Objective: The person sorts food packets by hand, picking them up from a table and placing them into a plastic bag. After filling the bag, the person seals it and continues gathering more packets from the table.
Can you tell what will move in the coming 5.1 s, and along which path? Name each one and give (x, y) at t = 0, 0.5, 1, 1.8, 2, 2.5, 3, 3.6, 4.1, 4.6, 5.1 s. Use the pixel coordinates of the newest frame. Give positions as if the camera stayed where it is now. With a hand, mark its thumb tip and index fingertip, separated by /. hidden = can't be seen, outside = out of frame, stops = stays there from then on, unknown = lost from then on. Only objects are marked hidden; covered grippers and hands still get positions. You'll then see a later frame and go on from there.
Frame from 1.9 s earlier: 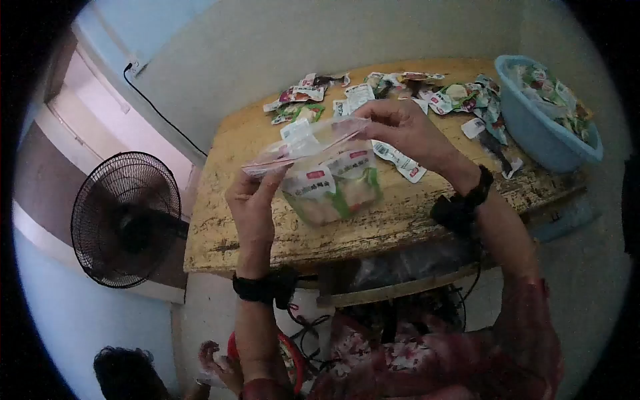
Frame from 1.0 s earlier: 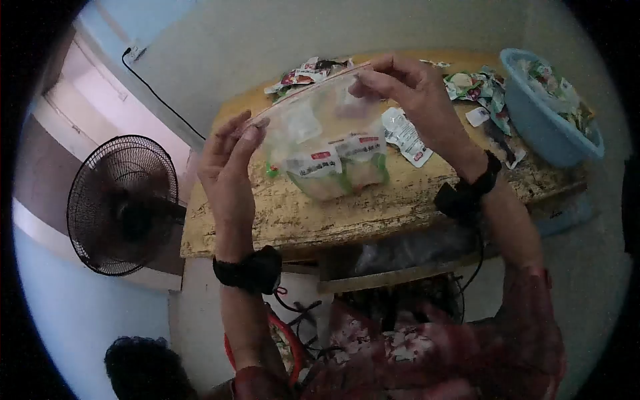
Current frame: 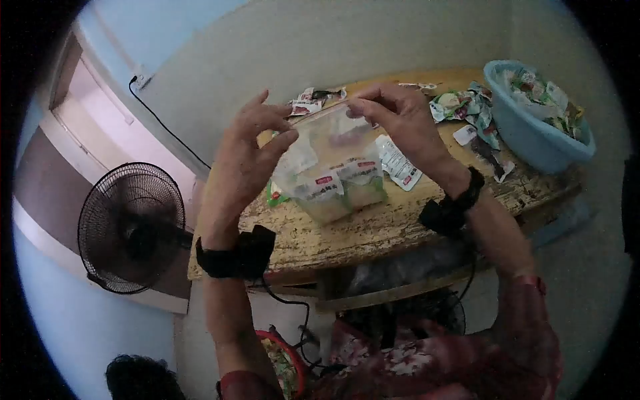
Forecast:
clear zip bag filled with green packets: (330, 168) (317, 161) (314, 162) (315, 165) (310, 166) (315, 169) (318, 170) (330, 193) (355, 203) (344, 235) (268, 300)
left hand: (293, 138)/(289, 128) (256, 146)/(265, 143) (253, 147)/(260, 148) (258, 152)/(264, 149) (253, 158)/(256, 148) (273, 175)/(288, 169) (268, 171)/(280, 163) (280, 171)/(255, 142) (337, 218)/(333, 197) (298, 256)/(303, 249) (248, 311)/(256, 306)
right hand: (356, 104)/(352, 104) (349, 103)/(343, 105) (346, 105)/(342, 107) (345, 103)/(340, 107) (341, 107)/(337, 113) (342, 127)/(335, 125) (345, 129)/(341, 141) (352, 159)/(365, 166) (363, 182)/(368, 177) (376, 192)/(375, 182) (376, 191)/(375, 181)

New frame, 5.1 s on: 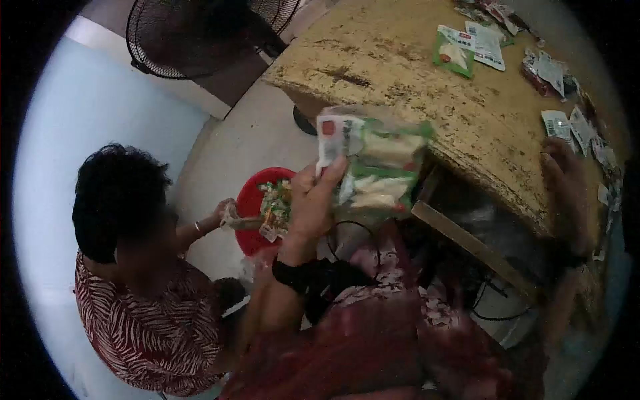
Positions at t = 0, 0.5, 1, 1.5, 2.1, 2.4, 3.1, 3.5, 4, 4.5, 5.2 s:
clear zip bag filled with green packets: (372, 162) (327, 102) (314, 44) (318, 58) stops
clear zip bag: hidden hidden hidden hidden hidden hidden (575, 256) (543, 173) (544, 190) (578, 224) (556, 203)
left hand: (341, 160)/(351, 158) (298, 109)/(309, 102) (289, 52)/(296, 53) (297, 57)/(275, 35) (494, 201)/(514, 185) (508, 243)/(527, 236) (568, 246)/(564, 235) (514, 140)/(512, 149) (519, 154)/(515, 160) (550, 234)/(546, 219) (520, 156)/(504, 146)
right hand: (546, 157)/(545, 146) (541, 162)/(542, 144) (544, 162)/(546, 144) (546, 165)/(551, 148) (562, 267)/(572, 256) (539, 272)/(546, 268) (529, 289)/(540, 271) (498, 294)/(512, 270) (544, 290)/(545, 286) (552, 227)/(555, 224) unknown

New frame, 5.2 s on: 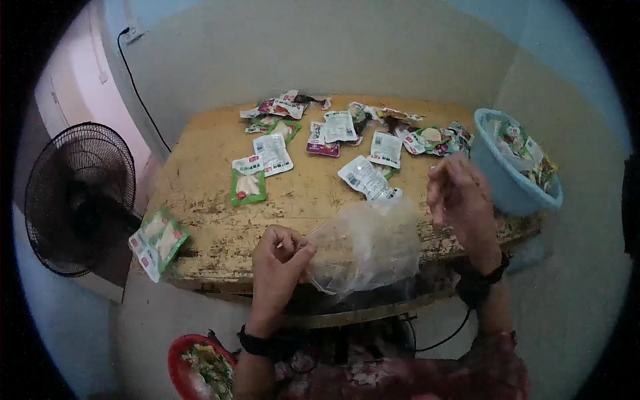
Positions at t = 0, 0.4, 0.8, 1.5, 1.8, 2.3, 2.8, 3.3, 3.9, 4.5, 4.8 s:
clear zip bag: (365, 247) (359, 235) (360, 239) (355, 236) (357, 236) (365, 212) (311, 179) (327, 213) (349, 223) (360, 224) (354, 239)
green packet of round white snacks: (357, 114) (357, 114) (357, 114) (332, 104) (347, 85) (303, 144) (309, 198) (329, 219) (334, 223) (339, 218) (329, 239)
left hand: (309, 245)/(291, 249) (305, 246)/(314, 236) (309, 251)/(316, 232) (307, 252)/(307, 232) (306, 256)/(305, 234) (329, 240)/(316, 210) (312, 234)/(273, 173) (378, 260)/(372, 200) (414, 266)/(415, 231) (310, 253)/(307, 239) (309, 243)/(292, 232)
right hand: (445, 167)/(428, 180) (388, 127)/(389, 122) (366, 109)/(366, 108) (335, 104)/(334, 85) (348, 88)/(350, 73) (319, 115)/(335, 97) (331, 230)/(337, 223) (355, 222)/(352, 211) (386, 229)/(372, 215) (361, 231)/(363, 201) (366, 250)/(357, 224)

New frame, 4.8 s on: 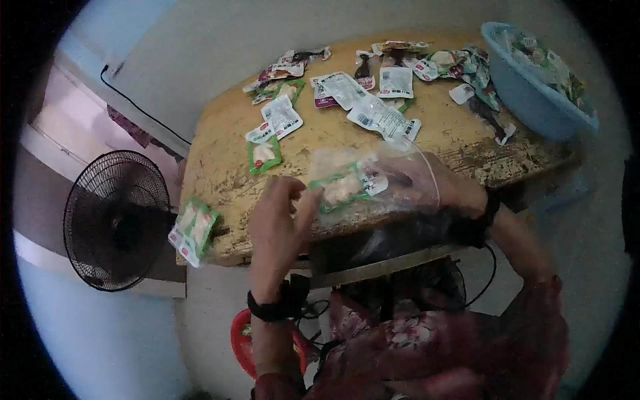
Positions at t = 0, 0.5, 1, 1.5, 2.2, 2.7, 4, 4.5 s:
clear zip bag: (372, 182) (354, 181) (342, 181) (353, 175) (362, 183) stops
green packet of round white snacks: (347, 187) (342, 198) (336, 190) (353, 185) (301, 215) stops
green packet of pale brown snacks: hidden hidden hidden hidden hidden hidden (257, 74) (273, 72)
left hand: (318, 195)/(301, 188) (308, 133)/(310, 143) (306, 170)/(302, 159) (346, 211)/(342, 175) (346, 211)/(336, 179) (342, 213)/(331, 174) (339, 214)/(330, 176) (334, 214)/(326, 175)
right hand: (387, 192)/(373, 166) (396, 201)/(365, 189) (390, 199)/(355, 188) (426, 148)/(411, 139) (432, 72)/(434, 70) (303, 63)/(302, 58) (264, 77)/(267, 69) (284, 73)/(280, 62)

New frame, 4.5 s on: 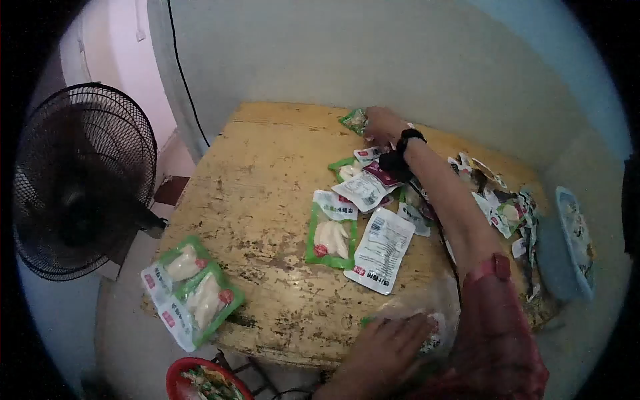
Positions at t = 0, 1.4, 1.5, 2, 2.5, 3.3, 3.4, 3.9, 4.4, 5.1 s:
clear zip bag: (420, 315) (413, 321) (406, 318) (423, 328) (442, 338) (445, 324) (447, 324) (436, 332) (432, 327) (441, 334)
green packet of pale brown snacks: (357, 122) (481, 306) (486, 309) (509, 342) (477, 337) (441, 309) (439, 310) (434, 318) (427, 307) (435, 313)
left hand: (419, 357)/(433, 321) (460, 350)/(457, 337) (451, 348)/(448, 339) (469, 351)/(466, 348) (490, 359)/(503, 351) (476, 362)/(493, 343) (437, 360)/(452, 340) (417, 363)/(404, 324) (414, 362)/(420, 336) (426, 354)/(441, 323)
right hand: (370, 133)/(369, 116) (489, 315)/(494, 294) (493, 315)/(498, 301) (519, 335)/(517, 327) (493, 338)/(485, 319) (460, 311)/(468, 297) (464, 309)/(467, 294) (460, 329)/(454, 307) (464, 322)/(455, 308) (459, 334)/(449, 327)

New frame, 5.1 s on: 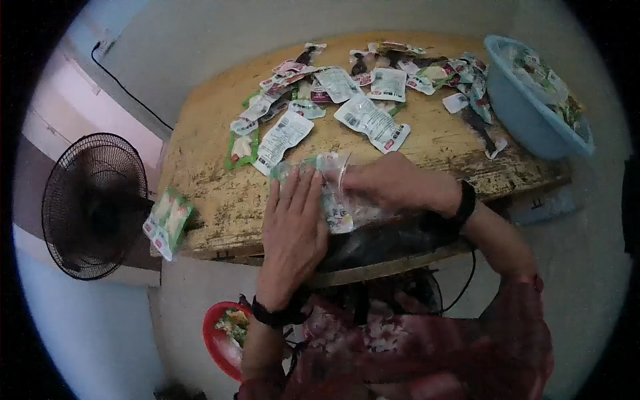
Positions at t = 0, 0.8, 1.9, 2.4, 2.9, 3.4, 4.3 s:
clear zip bag: (335, 192) (342, 186) (342, 186) (342, 186) (328, 185) (322, 192) (348, 177)
purple and white meat snack packet: (366, 119) (364, 120) (381, 202) (423, 154) (409, 179) (332, 173) (317, 158)
left hand: (319, 213)/(319, 177) (332, 213)/(321, 185) (353, 196)/(322, 156) (350, 178)/(314, 149) (379, 180)/(368, 178) (398, 173)/(391, 164) (328, 201)/(328, 190)
right hand: (364, 192)/(345, 185) (374, 130)/(373, 90) (412, 198)/(409, 176) (455, 158)/(455, 145) (434, 178)/(430, 165) (380, 169)/(371, 149) (370, 163)/(357, 145)

